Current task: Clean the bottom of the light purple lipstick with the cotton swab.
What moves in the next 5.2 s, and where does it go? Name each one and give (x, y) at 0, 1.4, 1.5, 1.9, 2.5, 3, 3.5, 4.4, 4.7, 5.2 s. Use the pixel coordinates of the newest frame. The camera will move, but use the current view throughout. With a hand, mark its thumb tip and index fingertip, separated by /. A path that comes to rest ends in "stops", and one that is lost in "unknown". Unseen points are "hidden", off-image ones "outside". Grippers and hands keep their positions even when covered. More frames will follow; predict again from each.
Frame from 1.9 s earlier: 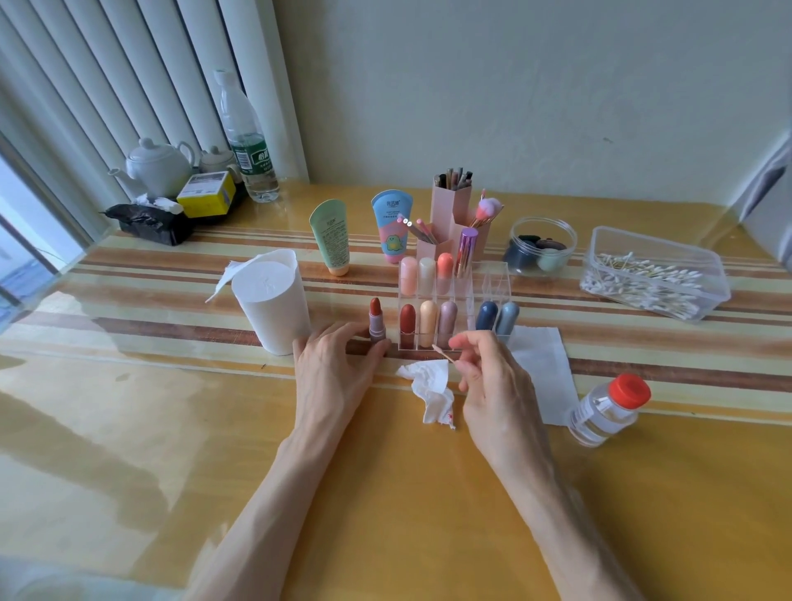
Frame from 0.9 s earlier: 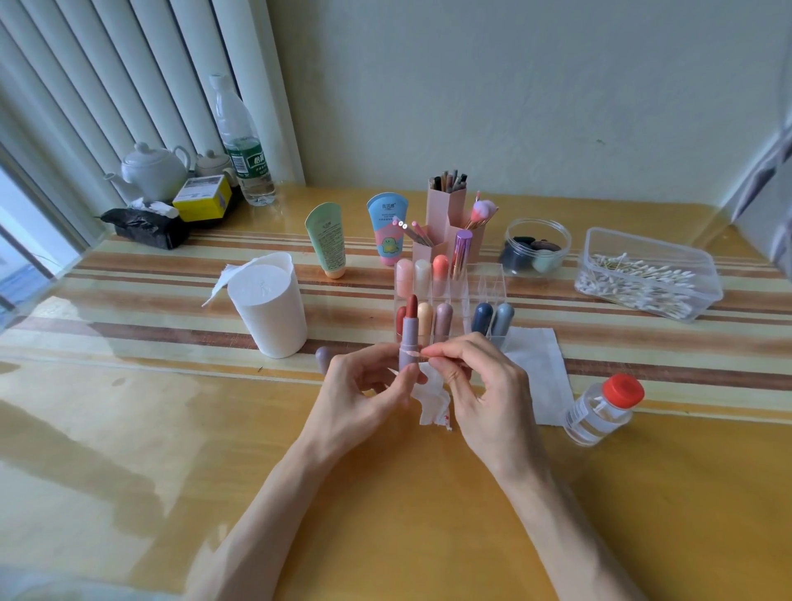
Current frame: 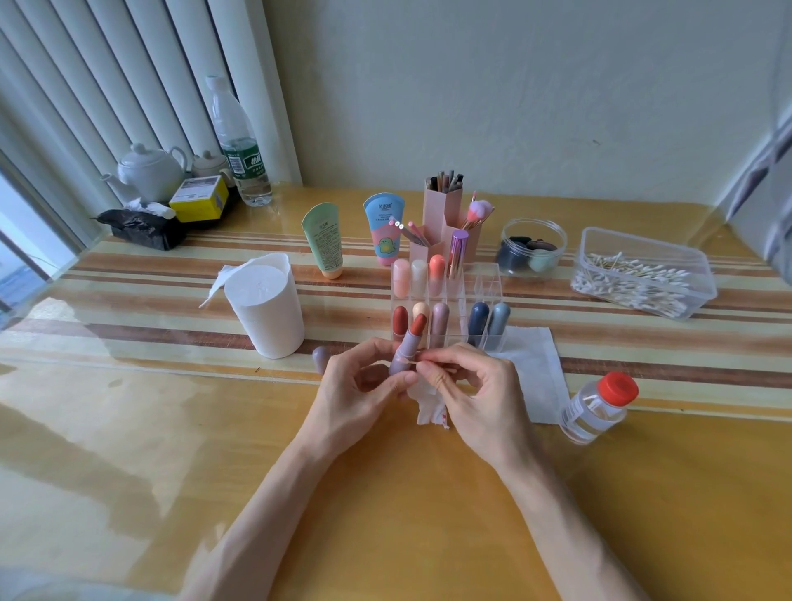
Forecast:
left hand: (414, 371)/(411, 354) (409, 366)/(409, 347) (414, 370)/(409, 348) (417, 368)/(419, 353) (413, 367)/(413, 358) (402, 358)/(403, 346) (402, 359)/(416, 355) (405, 363)/(408, 354) (408, 369)/(409, 355) (401, 361)/(417, 362)

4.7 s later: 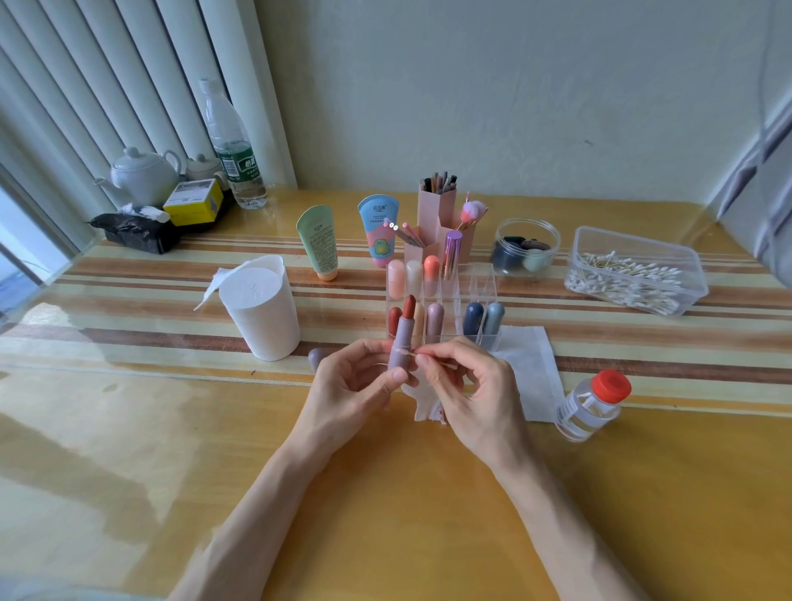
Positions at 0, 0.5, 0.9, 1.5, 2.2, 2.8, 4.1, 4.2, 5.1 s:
light purple lipstick: (402, 338) (396, 340) (394, 338) (396, 340) (398, 340) (396, 343) (395, 345) (395, 346) (364, 327)
cotton swab: (413, 353) (409, 357) (415, 352) (415, 353) (417, 353) (416, 352) (416, 352) (417, 352) (435, 339)
left hand: (403, 370)/(404, 355) (396, 362)/(412, 362) (394, 358)/(410, 368) (399, 362)/(405, 368) (388, 353)/(401, 336) (394, 358)/(400, 344) (391, 360)/(395, 345) (391, 361)/(398, 349) (369, 339)/(363, 331)
right hand: (421, 360)/(418, 354) (420, 362)/(416, 354) (429, 356)/(424, 351) (430, 355)/(425, 349) (430, 354)/(424, 348) (428, 355)/(423, 349) (430, 358)/(425, 346) (432, 357)/(427, 346) (450, 345)/(445, 339)

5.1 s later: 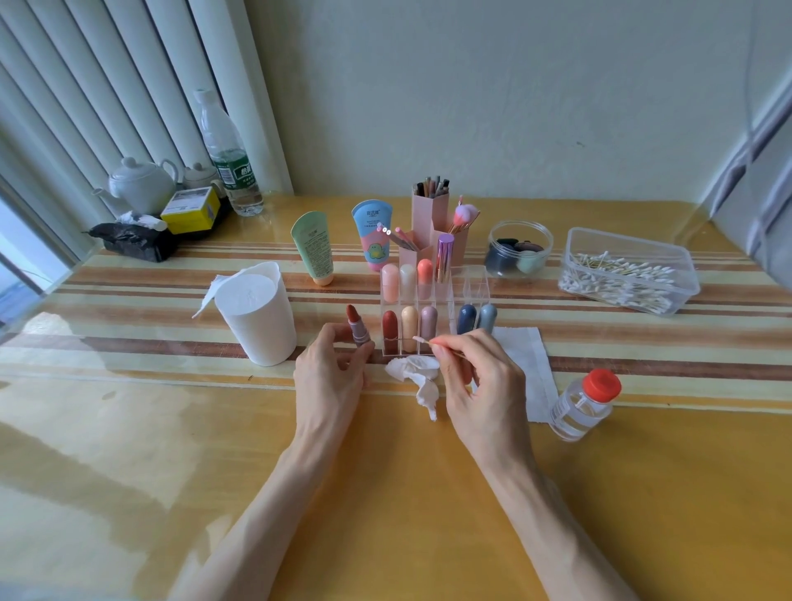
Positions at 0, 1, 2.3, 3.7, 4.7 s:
cotton swab: (428, 342) (428, 343) (399, 366) (398, 374) (414, 374)
left hand: (364, 342)/(358, 335) (356, 349)/(339, 315) (368, 363)/(371, 349) (371, 366)/(366, 349) (387, 373)/(379, 361)
right hand: (442, 347)/(438, 341) (441, 349)/(436, 346) (412, 368)/(407, 359) (405, 372)/(402, 371) (425, 378)/(426, 386)

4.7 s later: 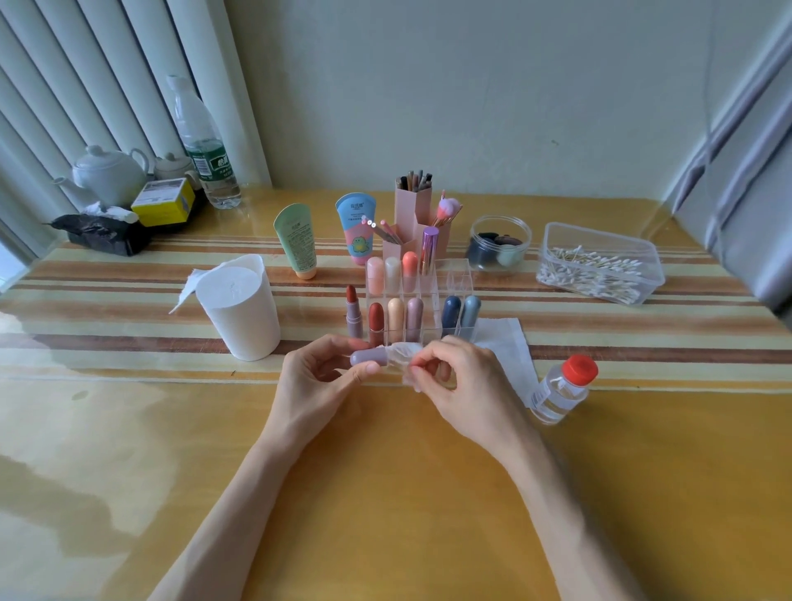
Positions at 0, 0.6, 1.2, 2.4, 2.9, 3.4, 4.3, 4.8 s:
light purple lipstick: (354, 315) (354, 315) (354, 315) (359, 322) (365, 329) (369, 332) (393, 334) (398, 335)
light purple lipstick cap: (369, 357) (374, 358) (315, 335) (311, 338) (312, 345) (316, 345) (360, 334) (364, 334)
cotton swab: (406, 363) (481, 358) hidden (486, 369) stops
left hand: (378, 363)/(369, 351) (384, 368)/(371, 357) (333, 335)/(323, 336) (364, 320)/(359, 328) (358, 325)/(353, 340) (368, 320)/(366, 337) (367, 341)/(357, 314) (373, 345)/(358, 332)
right hand: (415, 368)/(416, 375) (490, 375)/(487, 385) (430, 341)/(433, 343) (387, 332)/(372, 336) (379, 341)/(373, 327) (375, 348)/(387, 336) (396, 341)/(397, 321) (397, 344)/(397, 321)

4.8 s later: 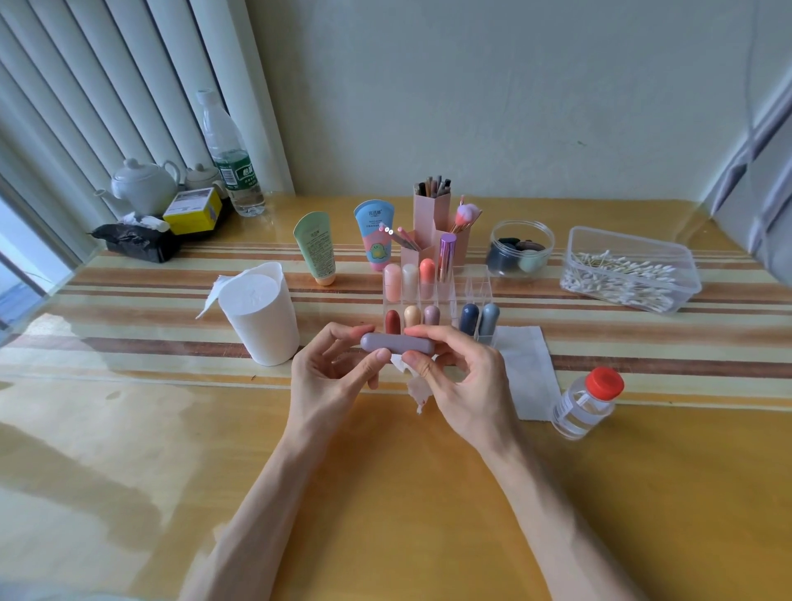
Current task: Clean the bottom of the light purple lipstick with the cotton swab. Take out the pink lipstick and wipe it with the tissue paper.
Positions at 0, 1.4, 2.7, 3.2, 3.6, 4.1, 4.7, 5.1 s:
light purple lipstick: (411, 344) (449, 330) stops
light purple lipstick cap: (377, 342) (451, 314) stops
crumpled white tissue: (415, 383) (415, 383) (415, 383) (415, 383) hidden hidden hidden (414, 366)
pink lipstick: (431, 331) (431, 331) (417, 338) (404, 341) (391, 364) (377, 355) (377, 347) (361, 339)
pink lipstick cap: (432, 315) (432, 315) (350, 339) hidden hidden hidden hidden hidden
left hand: (385, 354)/(371, 340) (446, 333)/(451, 287) (361, 336)/(353, 331) (383, 349)/(378, 328) (376, 356)/(381, 346) (371, 350)/(376, 345) (381, 355)/(387, 356) (365, 343)/(375, 355)
right hand: (410, 353)/(410, 330) (436, 367)/(435, 371) (425, 351)/(433, 333) (407, 355)/(412, 340) (406, 356)/(385, 344) (392, 368)/(388, 355) (412, 352)/(391, 349) (410, 376)/(426, 361)

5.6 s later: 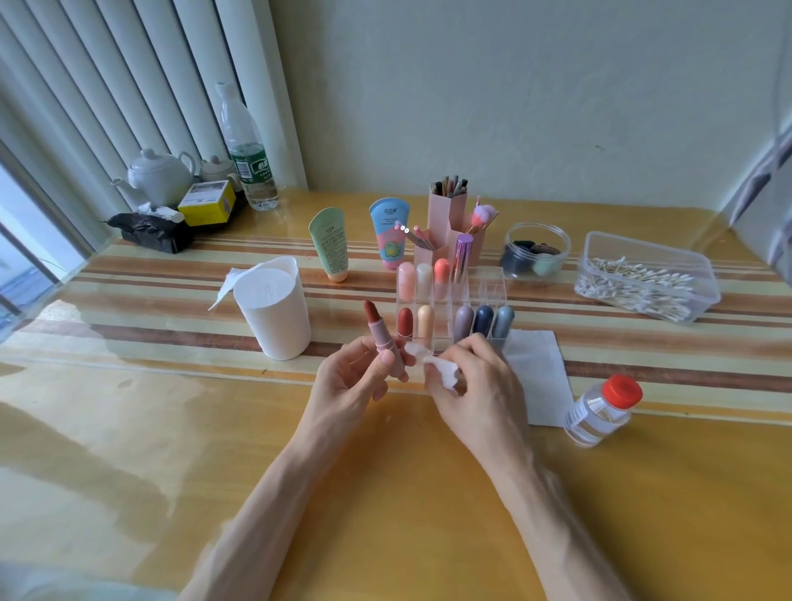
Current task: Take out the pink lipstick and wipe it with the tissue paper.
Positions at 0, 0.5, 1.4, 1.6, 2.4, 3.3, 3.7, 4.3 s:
crumpled white tissue: (436, 366) (432, 348) (425, 350) (424, 352) (424, 335) (431, 333) stops
pink lipstick: (382, 338) (421, 352) (415, 352) (421, 361) (418, 351) (427, 348) stops
left hand: (388, 350)/(403, 351) (409, 371)/(419, 373) (402, 357)/(419, 382) (410, 362)/(425, 394) (418, 373)/(417, 371) (408, 357)/(424, 365) (407, 357)/(427, 371) (411, 362)/(416, 366)
right hand: (429, 365)/(440, 366) (432, 356)/(414, 347) (439, 375)/(417, 358) (432, 366)/(423, 371) (431, 343)/(417, 352) (437, 338)/(421, 350) (438, 338)/(422, 362) (435, 340)/(419, 347)

